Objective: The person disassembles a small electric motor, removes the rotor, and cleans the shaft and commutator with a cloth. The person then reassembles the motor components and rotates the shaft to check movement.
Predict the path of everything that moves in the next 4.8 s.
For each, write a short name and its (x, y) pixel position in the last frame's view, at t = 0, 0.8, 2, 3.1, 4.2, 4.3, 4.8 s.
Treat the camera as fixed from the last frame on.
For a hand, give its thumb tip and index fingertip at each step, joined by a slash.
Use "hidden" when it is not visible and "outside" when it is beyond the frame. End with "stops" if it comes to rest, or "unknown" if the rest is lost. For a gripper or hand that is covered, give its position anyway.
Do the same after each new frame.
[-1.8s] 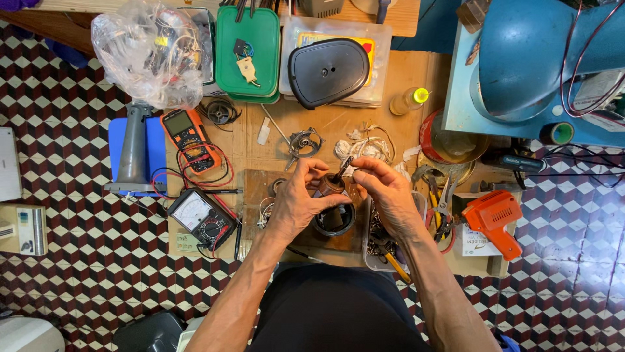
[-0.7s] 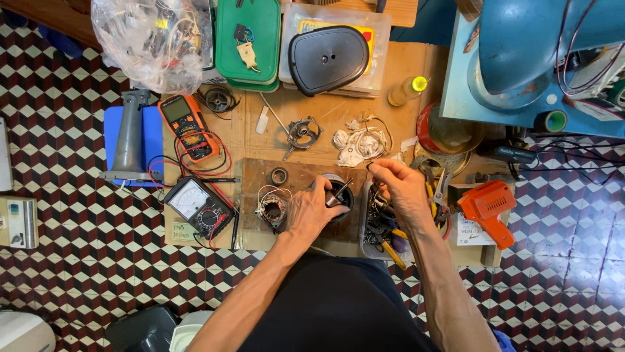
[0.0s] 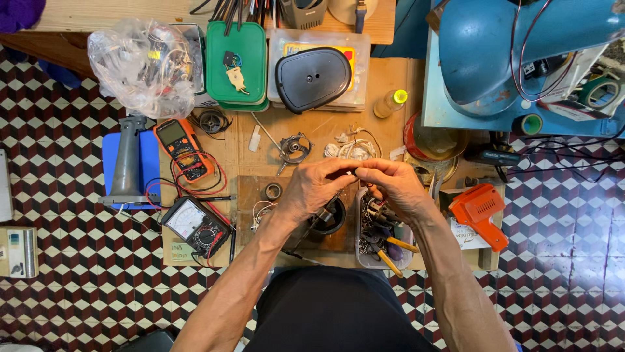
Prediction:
small black shaft spacer: (353, 172) (349, 166) (356, 156) (378, 132) (336, 166) (338, 167) (347, 169)
left hand: (353, 179)/(358, 161) (349, 174)/(346, 160) (351, 168)/(349, 153) (371, 145)/(371, 122) (332, 175)/(333, 165) (334, 177)/(337, 166) (331, 176)/(338, 162)
right hand: (363, 172)/(356, 168) (361, 166)/(352, 158) (365, 157)/(356, 148) (385, 137)/(377, 126) (387, 172)/(384, 170) (389, 179)/(386, 176) (384, 188)/(380, 184)

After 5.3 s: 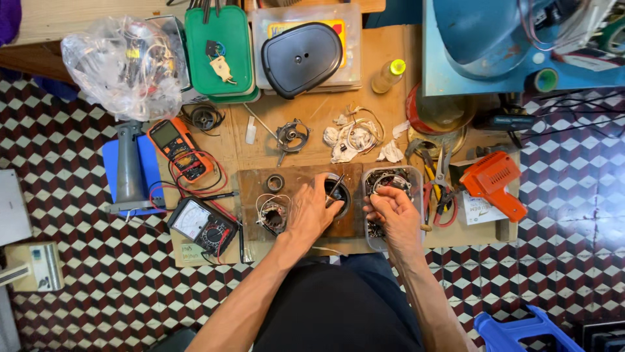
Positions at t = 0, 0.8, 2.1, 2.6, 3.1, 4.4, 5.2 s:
metal motor rotor with shaft: (328, 198) (307, 181) (316, 204) (285, 193) (278, 183) (257, 185) (303, 147)
small crumpled white cloth: (330, 136) (330, 136) (330, 136) (330, 136) (330, 136) (323, 132) (348, 138)
left hand: (342, 203)/(326, 173) (302, 171)/(295, 158) (317, 196)/(308, 176) (280, 187)/(281, 185) (268, 186)/(271, 185) (249, 192)/(259, 189) (303, 150)/(299, 142)
right hand: (376, 197)/(376, 190) (377, 215)/(376, 202) (332, 214)/(340, 202) (387, 169)/(392, 158) (359, 142)/(363, 134) (322, 133)/(325, 128) (363, 145)/(355, 132)

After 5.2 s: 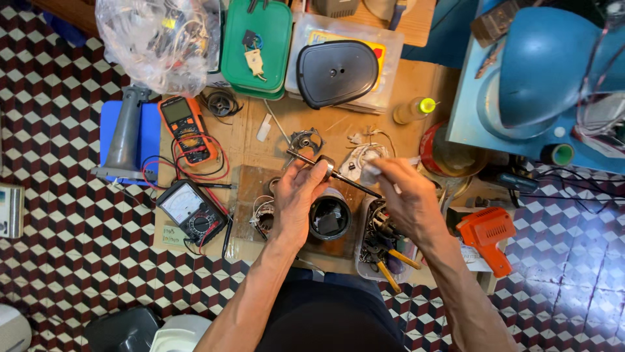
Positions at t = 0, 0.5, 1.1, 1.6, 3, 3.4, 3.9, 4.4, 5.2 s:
metal motor rotor with shaft: (323, 167) (361, 180) (369, 171) (376, 179) (386, 192) (387, 191) (382, 184) (383, 187) (383, 178)
small crumpled white cloth: (370, 170) (375, 189) (383, 201) (399, 203) (404, 209) (401, 210) (400, 209) (398, 217) (413, 222)
left hand: (320, 168)/(315, 157) (355, 175)/(357, 171) (369, 168)/(360, 149) (377, 175)/(361, 156) (379, 151)/(388, 158) (378, 150)/(383, 157) (373, 141)/(378, 148) (370, 142)/(373, 147) (371, 121)/(387, 126)
right hand: (380, 179)/(375, 164) (378, 190)/(379, 186) (401, 186)/(388, 191) (390, 203)/(398, 190) (402, 203)/(399, 200) (399, 204)/(400, 201) (404, 203)/(395, 196) (387, 214)/(379, 221) (396, 215)/(382, 209)

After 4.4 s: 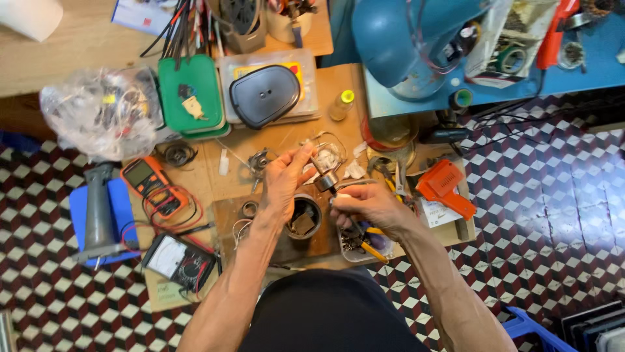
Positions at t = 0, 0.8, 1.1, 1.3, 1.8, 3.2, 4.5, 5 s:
metal motor rotor with shaft: (325, 181) (326, 175) (327, 176) (328, 173) (319, 169) (294, 166) (290, 135) (298, 140)
small crumpled white cloth: (342, 198) (348, 196) (354, 197) (357, 197) (352, 194) (326, 195) hidden hidden
left hand: (301, 149)/(308, 152) (301, 134)/(316, 134) (301, 133)/(317, 137) (301, 134)/(310, 136) (290, 134)/(302, 137) (268, 132)/(272, 134) unknown
right hand: (336, 201)/(333, 210) (341, 198)/(330, 199) (350, 201)/(336, 201) (349, 199)/(339, 203) (344, 199)/(336, 207) (321, 199)/(321, 204) (288, 178)/(278, 179) (290, 180)/(277, 187)

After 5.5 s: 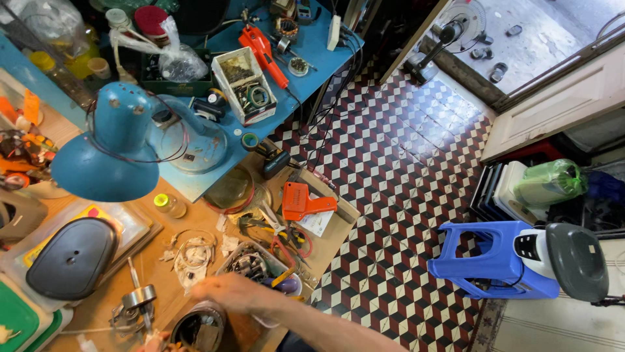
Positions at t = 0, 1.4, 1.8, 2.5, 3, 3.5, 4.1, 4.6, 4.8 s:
metal motor rotor with shaft: (140, 297) (213, 258) (220, 254) (218, 268) (216, 273) (224, 271) (259, 261) (267, 234) (268, 232)
small crumpled white cloth: hidden (220, 292) (205, 295) (205, 264) (208, 277) hidden hidden hidden hidden
left hand: (146, 328)/(159, 321) (209, 294)/(228, 286) (198, 294)/(206, 282) (201, 277)/(203, 260) (223, 277)/(204, 265) (223, 278)/(206, 263) (203, 278)/(214, 284) (221, 279)/(219, 270) (223, 270)/(222, 263)
right hand: (201, 291)/(196, 294) (214, 250)/(207, 247) (218, 249)/(217, 243) (220, 264)/(216, 249) (229, 258)/(226, 270) (231, 261)/(231, 269) (260, 246)/(256, 254) (271, 221)/(269, 226) (271, 219)/(268, 223)

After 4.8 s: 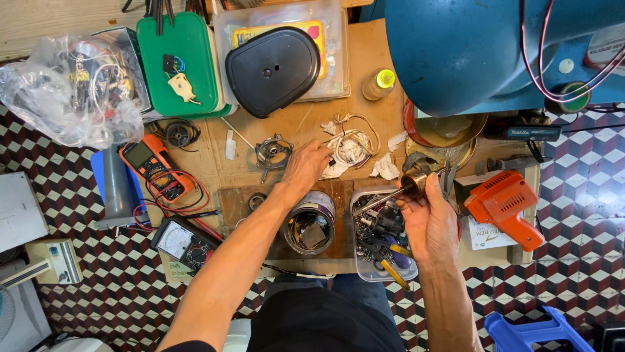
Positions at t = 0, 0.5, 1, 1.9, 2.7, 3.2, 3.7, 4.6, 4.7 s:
metal motor rotor with shaft: (414, 184) (417, 187) (420, 187) (430, 186) (428, 181) (425, 176) stops
small crumpled white cloth: hidden hidden (318, 155) (317, 171) (317, 169) (322, 176) (323, 180) (314, 187) (313, 188)
left hand: (329, 159)/(332, 151) (329, 163)/(332, 152) (328, 159)/(326, 154) (333, 171)/(339, 148) (333, 169)/(333, 143) (332, 152)/(340, 162) (324, 152)/(341, 153) (321, 160)/(335, 155) (320, 160)/(334, 154)
right hand: (435, 179)/(422, 173) (440, 180)/(422, 176) (442, 181)/(425, 177) (458, 184)/(438, 177) (452, 177)/(434, 173) (451, 173)/(433, 167) (454, 170)/(435, 164) (451, 173)/(432, 165) (450, 174)/(432, 167)

